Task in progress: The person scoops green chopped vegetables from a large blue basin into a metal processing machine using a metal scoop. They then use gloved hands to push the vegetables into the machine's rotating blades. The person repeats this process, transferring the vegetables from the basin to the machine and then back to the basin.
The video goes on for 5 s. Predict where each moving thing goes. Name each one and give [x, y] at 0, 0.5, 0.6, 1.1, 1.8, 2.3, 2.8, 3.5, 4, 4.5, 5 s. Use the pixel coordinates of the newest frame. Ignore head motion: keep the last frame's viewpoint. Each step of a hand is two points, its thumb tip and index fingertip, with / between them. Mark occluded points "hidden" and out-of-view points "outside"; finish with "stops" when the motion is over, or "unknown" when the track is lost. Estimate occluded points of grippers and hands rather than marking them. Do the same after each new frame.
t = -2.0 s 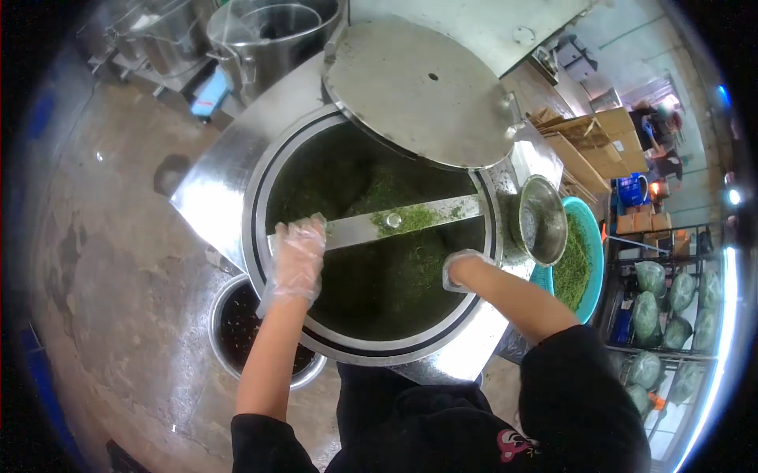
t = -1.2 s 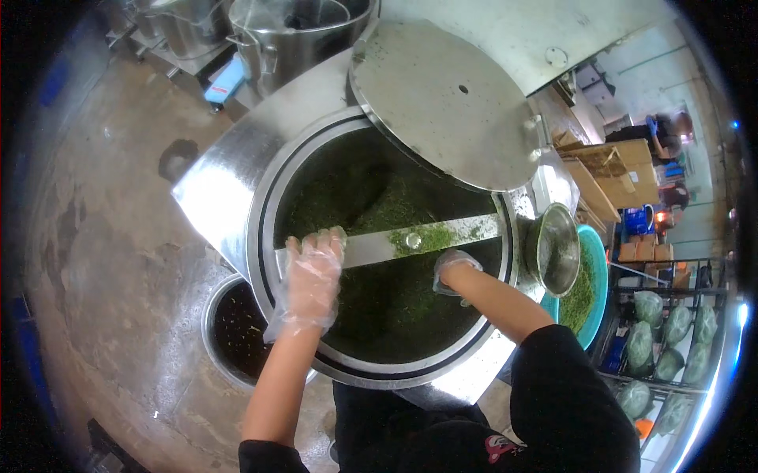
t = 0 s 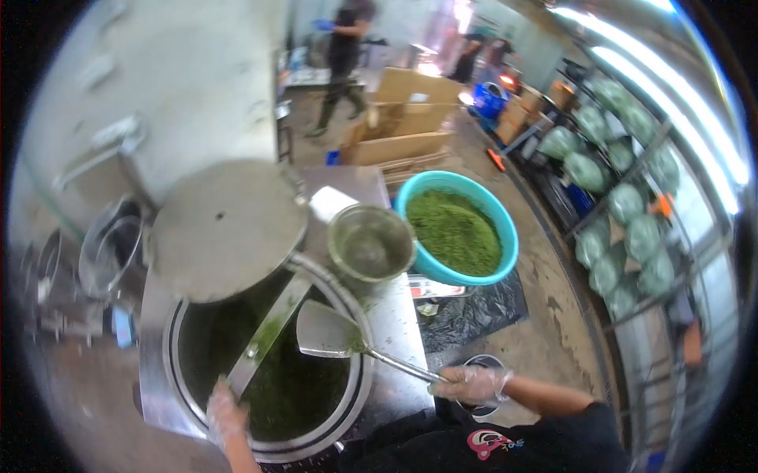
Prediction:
steel bowl: [371, 244] [371, 244] [371, 244] [371, 244] [372, 245] [385, 269] [282, 347] [313, 379] [311, 397] [301, 396] [320, 386]
long-handled metal spatula: [359, 345] [512, 341] [498, 333] [493, 303] [489, 296] stops
rotating steel mixer crossbar: [257, 348] [251, 342] [267, 324] [256, 342] [286, 328] [261, 348] [252, 370] [268, 346] [261, 349] [267, 347] [269, 347]
left hand: [247, 408]/[221, 379] [249, 412]/[223, 382] [268, 406]/[240, 381] [289, 415]/[265, 411] [300, 407]/[275, 404] [244, 422]/[222, 408] [251, 418]/[223, 398] [250, 413]/[232, 396] [241, 411]/[231, 393] [245, 416]/[232, 395] [256, 414]/[230, 394]
right hand: [434, 390]/[434, 393] [494, 364]/[485, 367] [485, 352]/[480, 353] [465, 320]/[457, 322] [399, 250]/[396, 238] [418, 293]/[411, 285] [335, 315]/[291, 303] [333, 353]/[322, 334] [336, 380]/[340, 381] [329, 376]/[337, 374] [344, 354]/[329, 351]

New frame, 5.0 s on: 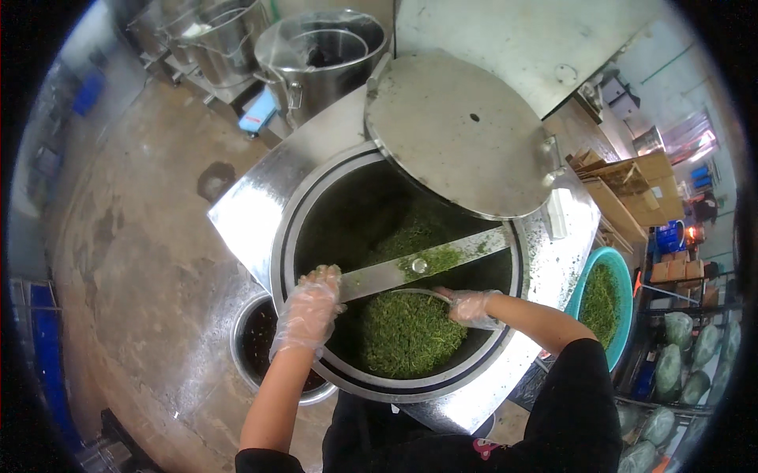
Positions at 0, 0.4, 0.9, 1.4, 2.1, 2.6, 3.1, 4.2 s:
steel bowl: [411, 331] [418, 321] [427, 315] [426, 284] [551, 284] [641, 320] [652, 315] hidden
rotating steel mixer crossbar: [418, 266] [414, 263] [409, 260] [353, 280] [374, 243] [361, 241] [357, 243] [418, 266]
left hand: [338, 309]/[332, 269] [335, 312]/[329, 266] [333, 311]/[327, 265] [327, 315]/[325, 268] [310, 305]/[307, 254] [316, 315]/[294, 256] [296, 300]/[292, 265] [338, 326]/[339, 283]
right hand: [449, 320]/[436, 304] [463, 316]/[447, 286] [483, 303]/[464, 263] [491, 296]/[483, 283] [576, 334]/[567, 316] [640, 337]/[659, 326] [648, 339]/[663, 315] [434, 297]/[435, 284]

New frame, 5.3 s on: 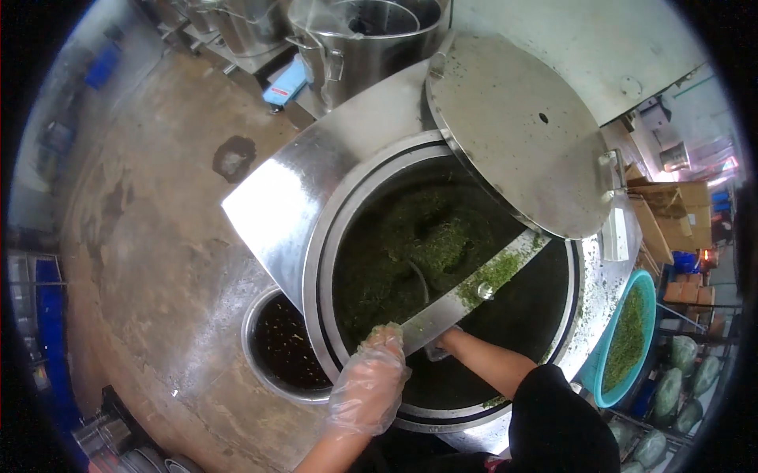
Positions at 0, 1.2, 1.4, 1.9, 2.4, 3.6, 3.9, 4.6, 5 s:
steel bowl: [391, 293] [408, 300] [417, 300] [460, 333] [460, 334] [516, 326] [520, 334] [665, 351] [675, 346]
rotating steel mixer crossbar: [483, 290] [484, 287] [482, 290] [480, 288] [483, 294] [524, 318] stops
left hand: [395, 364]/[392, 340] [416, 385]/[411, 349] [420, 369]/[416, 343] [402, 359]/[404, 324] [371, 348]/[379, 309] [409, 390]/[397, 360] [404, 402]/[387, 372] [486, 432]/[461, 407] [455, 432]/[437, 413]
right hand: [417, 318]/[414, 320] [444, 324]/[446, 325] [464, 318]/[465, 317] [493, 303]/[491, 290] [498, 313]/[486, 281] [543, 306]/[536, 303] [515, 343]/[504, 335] [643, 361]/[643, 353] [663, 355]/[679, 334]

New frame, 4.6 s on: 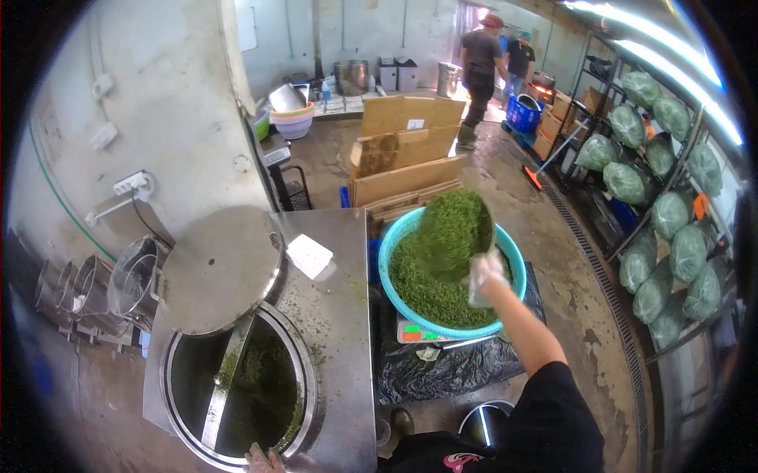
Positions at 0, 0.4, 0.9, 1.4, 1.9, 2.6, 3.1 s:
steel bowl: [458, 235] [462, 218] [454, 224] [329, 303] [322, 309] stops
left hand: [276, 453]/[258, 447] [287, 465]/[265, 459] [294, 467]/[268, 458] [332, 471]/[301, 458] [425, 362]/[396, 357] [447, 313]/[431, 330] [442, 319]/[434, 330]
right hand: [474, 260]/[472, 254] [490, 226]/[474, 198] [465, 248]/[470, 228] [350, 319]/[346, 319] [488, 247]/[492, 245] [441, 238]/[448, 222] [426, 281]/[407, 269]

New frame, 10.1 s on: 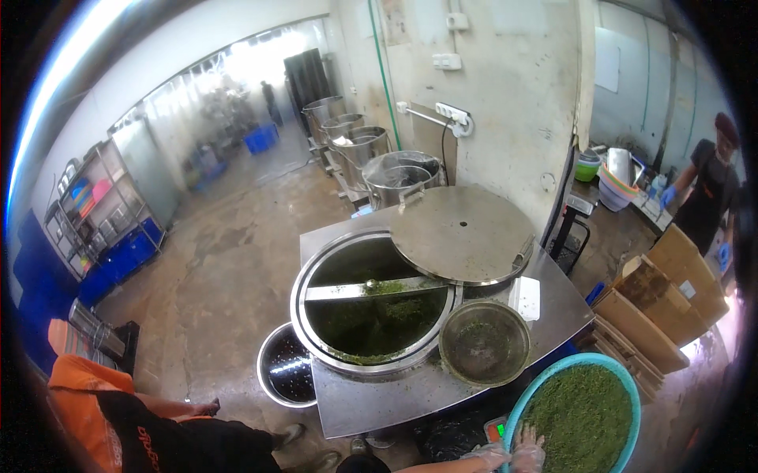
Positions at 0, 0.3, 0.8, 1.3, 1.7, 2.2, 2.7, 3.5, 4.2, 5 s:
left hand: [511, 460]/[509, 453] [499, 456]/[498, 447] [456, 430]/[453, 427] [444, 444]/[450, 436] [451, 444]/[453, 441] [456, 437]/[455, 437] [461, 450]/[456, 442] [492, 440]/[483, 438] [488, 447]/[476, 441] [485, 445]/[475, 442]
right hand: [508, 452]/[519, 428] [550, 439]/[572, 419] [561, 448]/[582, 428] [564, 439]/[584, 423] [567, 437]/[589, 421] [568, 435]/[591, 420] [571, 441]/[594, 427] [578, 438]/[595, 440] [590, 396]/[609, 396] [614, 399]/[630, 396]

